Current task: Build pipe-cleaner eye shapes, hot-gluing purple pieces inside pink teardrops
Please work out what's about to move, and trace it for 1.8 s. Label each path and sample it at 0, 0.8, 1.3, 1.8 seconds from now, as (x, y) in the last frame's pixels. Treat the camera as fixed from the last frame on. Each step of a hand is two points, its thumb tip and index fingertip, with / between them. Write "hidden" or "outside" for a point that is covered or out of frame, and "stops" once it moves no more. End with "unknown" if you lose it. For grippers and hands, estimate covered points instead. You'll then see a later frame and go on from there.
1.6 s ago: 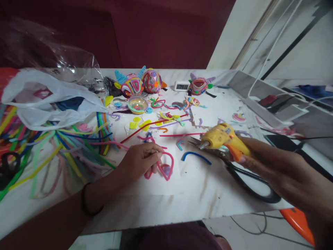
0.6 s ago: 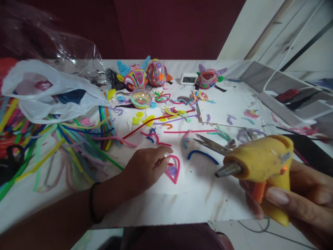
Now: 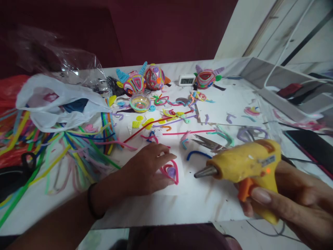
yellow hot glue gun: (247, 163) (240, 164) (243, 165) (238, 169)
left hand: (171, 179)/(175, 159) (173, 179)/(175, 168) (173, 183)/(173, 169) (175, 173)/(173, 170)
right hand: (249, 194)/(245, 196) (241, 194)/(241, 190) (243, 194)/(241, 188) (235, 194)/(233, 181)

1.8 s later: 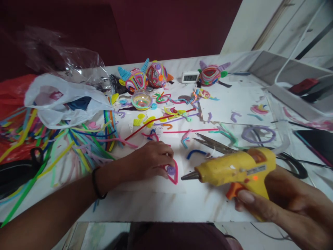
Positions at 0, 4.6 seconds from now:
yellow hot glue gun: (239, 169) (230, 199)
right hand: (234, 195)/(234, 181) (233, 215)/(219, 195)

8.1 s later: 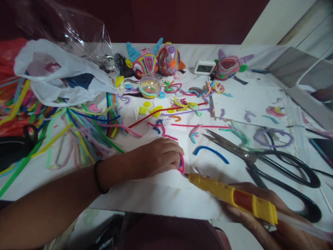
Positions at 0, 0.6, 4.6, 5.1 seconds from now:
yellow hot glue gun: (235, 197) (235, 198) hidden (248, 169)
left hand: (181, 166)/(176, 167) (181, 166)/(176, 167) (178, 165)/(183, 165) (177, 166)/(183, 166)

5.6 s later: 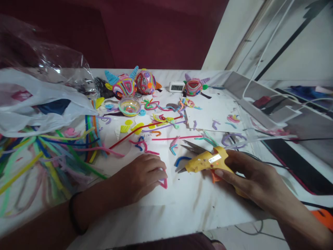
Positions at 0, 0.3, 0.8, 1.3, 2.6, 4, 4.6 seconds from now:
yellow hot glue gun: (211, 161) (205, 158) stops
right hand: (216, 169)/(220, 155) (218, 167)/(221, 157) (182, 207)/(166, 191) (180, 205)/(166, 192) (181, 209)/(166, 192) (181, 206)/(166, 192) (180, 208)/(166, 195)

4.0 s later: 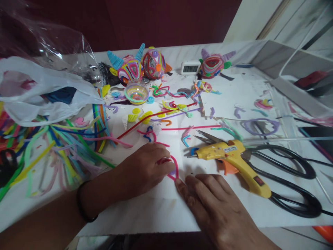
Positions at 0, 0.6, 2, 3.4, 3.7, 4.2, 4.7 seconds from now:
left hand: (168, 171)/(172, 171) (169, 171)/(171, 169) (170, 198)/(178, 173) (164, 169)/(169, 170) (169, 173)/(166, 174) (170, 174)/(169, 172) (166, 165)/(170, 167)
right hand: (195, 204)/(177, 186) (194, 206)/(176, 188) (188, 200)/(176, 189) (237, 170)/(239, 162) (236, 171)/(236, 163) (234, 163)/(237, 163) unknown

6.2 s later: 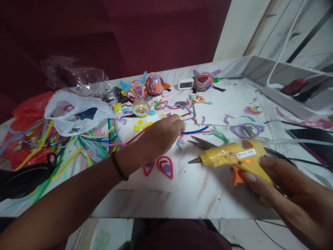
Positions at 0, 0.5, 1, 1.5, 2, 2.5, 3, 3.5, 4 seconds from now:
yellow hot glue gun: (237, 156) (228, 159) (220, 163) (214, 164) (212, 164) (213, 165) (210, 163) (203, 162) (199, 162)
left hand: (177, 129)/(181, 133) (158, 140)/(163, 141) (166, 165)/(167, 166) (165, 166)/(168, 168) (164, 160)/(169, 164) (167, 168)/(168, 168) (165, 168)/(166, 169) stops

